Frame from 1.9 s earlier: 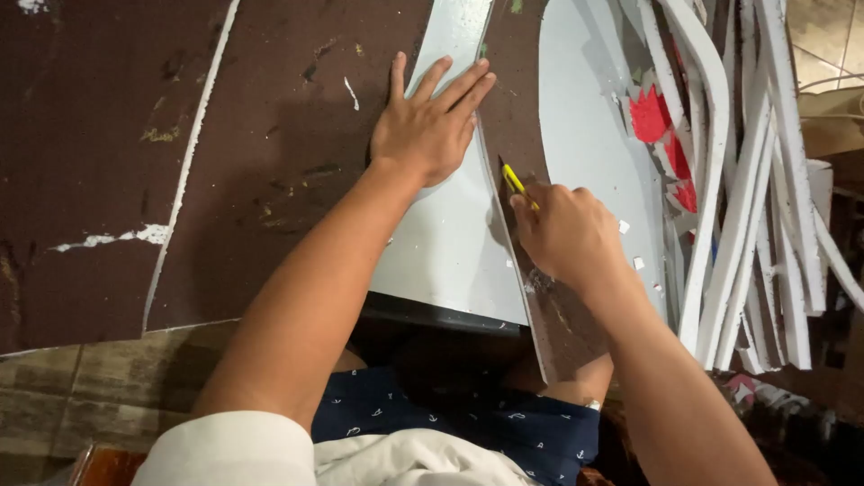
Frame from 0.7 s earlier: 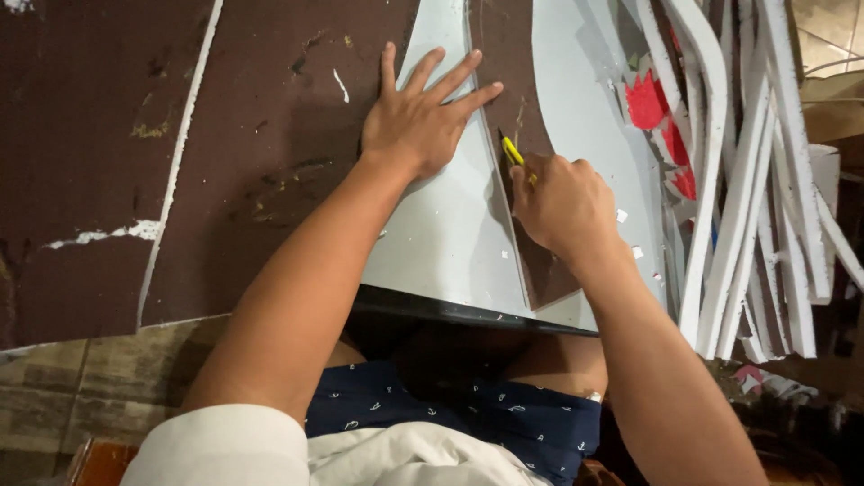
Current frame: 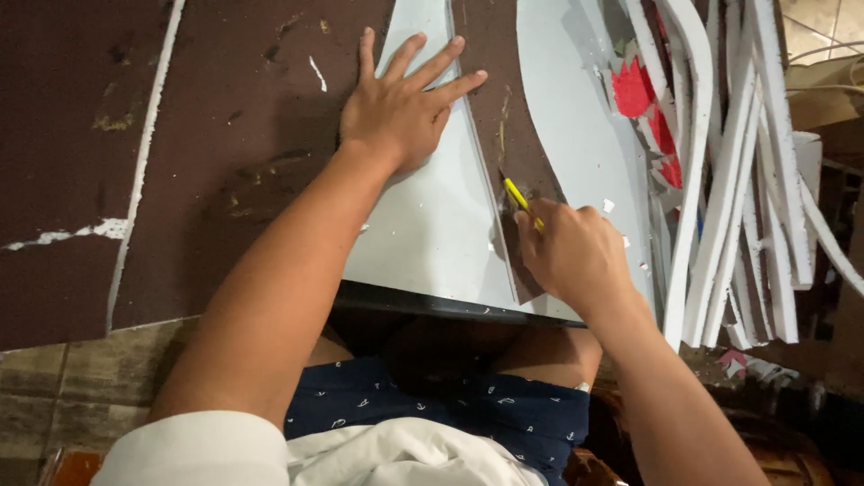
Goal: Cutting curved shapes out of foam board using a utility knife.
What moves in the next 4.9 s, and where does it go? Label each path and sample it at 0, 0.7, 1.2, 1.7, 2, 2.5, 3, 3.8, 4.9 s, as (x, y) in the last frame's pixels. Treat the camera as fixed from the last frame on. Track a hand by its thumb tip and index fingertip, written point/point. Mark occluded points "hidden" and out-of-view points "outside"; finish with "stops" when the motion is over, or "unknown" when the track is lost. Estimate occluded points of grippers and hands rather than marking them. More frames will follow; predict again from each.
yellow utility knife: (517, 196) (523, 213) (525, 217) (519, 210) (520, 226) (533, 291) (559, 352) (592, 233) (588, 243)
curved brown foam board piece: (498, 115) (498, 115) (498, 115) (498, 115) (498, 115) (498, 115) (498, 115) (497, 107) (544, 133)
thin curved foam strip: hidden hidden hidden hidden hidden hidden hidden (480, 118) (532, 137)
left hand: (452, 105)/(482, 72) (454, 104)/(482, 75) (454, 107)/(481, 74) (454, 109)/(481, 74) (452, 106)/(481, 73) (449, 107)/(479, 76) (448, 106)/(478, 74) (461, 89)/(461, 64) (529, 94)/(497, 82)
right hand: (527, 218)/(544, 238) (532, 234)/(550, 257) (534, 237)/(551, 259) (525, 228)/(545, 253) (529, 244)/(546, 268) (540, 310)/(557, 337) (569, 378)/(572, 391) (588, 241)/(573, 235) (587, 252)/(567, 247)

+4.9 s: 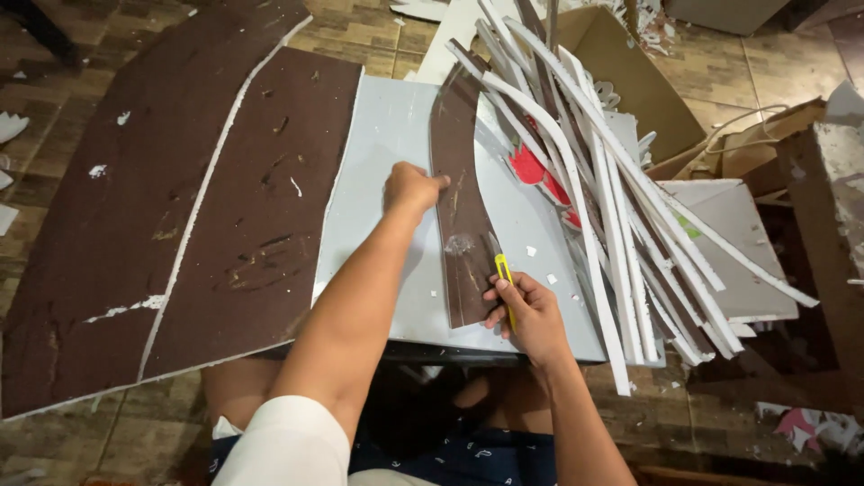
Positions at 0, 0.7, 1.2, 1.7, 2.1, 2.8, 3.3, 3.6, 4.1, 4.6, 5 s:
yellow utility knife: (504, 274) (503, 273) (563, 271) (749, 372) (551, 277) (517, 288) (538, 283) (527, 283) (537, 265) (537, 288) (466, 213)
curved brown foam board piece: (459, 203) (430, 201) (451, 243) (451, 243) (426, 195) (432, 230) (434, 230) (434, 231) (410, 233) (436, 252) (423, 229)
thin curved foam strip: (439, 203) (380, 176) (473, 174) (597, 186) stops
left hand: (441, 178)/(422, 175) (383, 193)/(376, 183) (479, 168)/(461, 154) (608, 178)/(580, 159) (443, 242)/(430, 205) (460, 317)/(456, 289) (416, 264)/(415, 237) (451, 361)/(468, 293) (461, 335)/(457, 268) (475, 350)/(460, 296) (379, 177)/(375, 155)
right hand: (502, 280)/(490, 281) (499, 278)/(488, 279) (553, 275)/(545, 267) (740, 365)/(735, 353) (542, 287)/(535, 280) (515, 304)/(512, 286) (542, 293)/(521, 306) (526, 296)/(509, 303) (532, 282)/(515, 294) (532, 307)/(523, 294) (466, 231)/(455, 222)

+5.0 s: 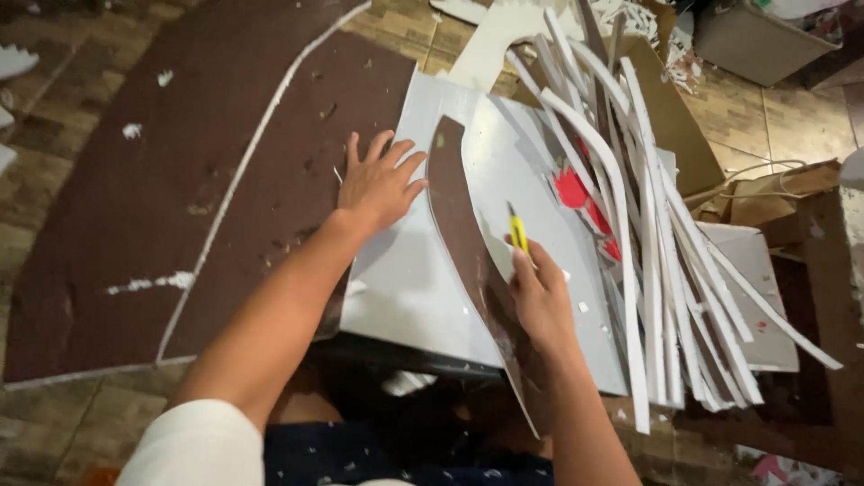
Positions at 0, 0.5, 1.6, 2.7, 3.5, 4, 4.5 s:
yellow utility knife: (518, 234) (456, 136) (455, 134) (455, 130) (452, 140) (449, 150) (448, 160)
left hand: (426, 181)/(423, 158) (425, 186)/(426, 157) (426, 190)/(424, 153) (423, 202)/(418, 154) stops
right hand: (518, 252)/(504, 241) (451, 144)/(454, 149) (455, 149)/(460, 158) (456, 139)/(466, 155) (454, 151)/(462, 166) (451, 165)/(460, 179) (450, 177)/(460, 192)

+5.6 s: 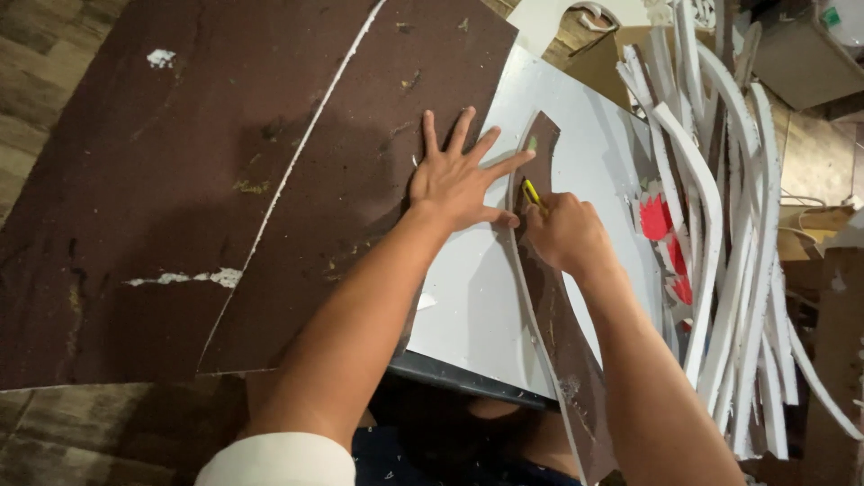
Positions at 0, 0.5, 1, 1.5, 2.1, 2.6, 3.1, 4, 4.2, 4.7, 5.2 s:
yellow utility knife: (532, 192) (530, 205) (530, 223) (533, 247) (537, 268) (541, 238) (545, 236) (538, 202) (537, 203) (543, 225) (553, 259)
curved brown foam board piece: (544, 286) (544, 286) (544, 286) (544, 286) (544, 286) (551, 238) (554, 231) stops
left hand: (522, 225)/(528, 154) (518, 227)/(527, 162) (521, 229)/(526, 162) (524, 231)/(528, 158) (524, 222)/(531, 149) (514, 190)/(529, 158) stops
right hand: (534, 213)/(537, 227) (537, 224)/(538, 242) (542, 240)/(543, 260) (547, 270)/(556, 288) (551, 291)/(561, 309) (560, 222)/(562, 217) (798, 306)/(792, 322) (549, 217)/(554, 235) (549, 219)/(556, 239) (555, 242)/(562, 259) (567, 278)/(572, 292)

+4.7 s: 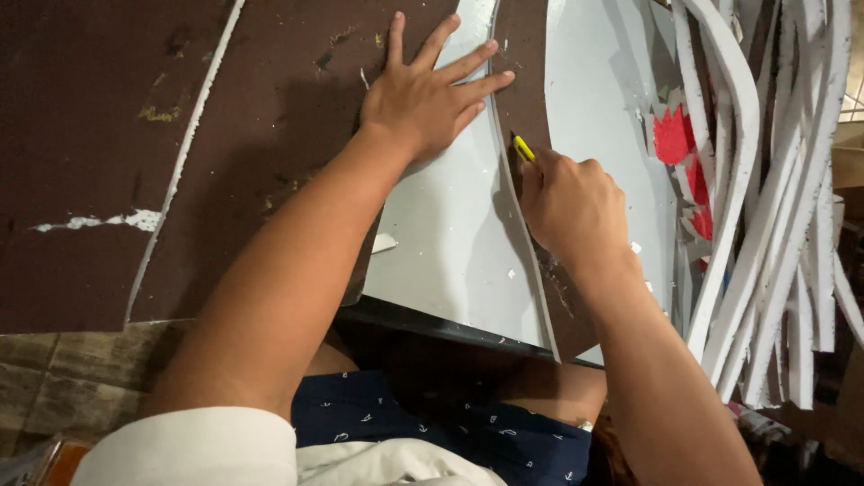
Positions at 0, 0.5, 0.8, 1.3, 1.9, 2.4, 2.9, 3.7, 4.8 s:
yellow utility knife: (524, 149) (535, 190) (542, 218) (554, 257) (530, 196) (537, 220) (551, 267) (563, 323) (589, 261)
curved brown foam board piece: (529, 142) (529, 142) (529, 142) (529, 142) (519, 123) (520, 132) (520, 132) (520, 132) (555, 145)
left hand: (485, 107)/(510, 72) (483, 107)/(509, 74) (483, 106)/(511, 74) (483, 105)/(512, 71) (480, 112)/(512, 88) (474, 106)/(509, 89) (476, 102)/(508, 88) (477, 102)/(508, 86) (522, 87)/(478, 29)
right hand: (538, 170)/(548, 190) (551, 211)/(558, 229) (555, 239)/(569, 259) (561, 276)/(577, 297) (547, 217)/(560, 242) (549, 241)/(562, 260) (560, 291)/(573, 306) (567, 350)/(578, 363) (563, 276)/(593, 266)

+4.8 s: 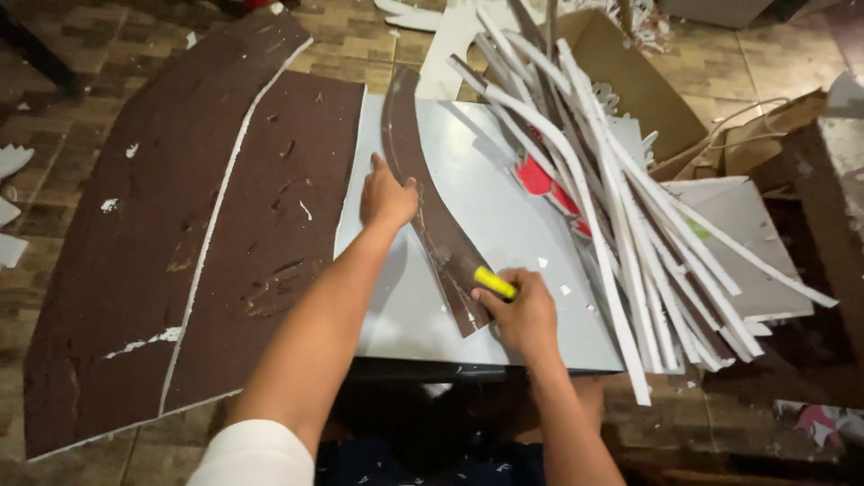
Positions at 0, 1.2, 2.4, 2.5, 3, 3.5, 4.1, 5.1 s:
yellow utility knife: (494, 282) (527, 284) (529, 312) (539, 315) (645, 336) (639, 344) (542, 291) (472, 226)
curved brown foam board piece: (433, 209) (431, 219) (418, 236) (431, 227) (442, 268) (442, 268) (426, 255) (414, 243)
thin curved foam strip: (414, 216) (405, 220) (342, 226) (317, 235) (478, 234) (565, 192) stops
left hand: (410, 183)/(373, 159) (407, 210)/(403, 206) (290, 143)/(316, 147) (263, 134)/(288, 139) (452, 156)/(461, 165) (566, 161)/(543, 149) (422, 218)/(419, 192) (364, 208)/(357, 180)
right hand: (477, 299)/(502, 286) (498, 284)/(486, 293) (503, 317)/(497, 314) (512, 314)/(507, 313) (623, 327)/(612, 310) (622, 344)/(616, 322) (542, 311)/(534, 297) (469, 246)/(468, 236)

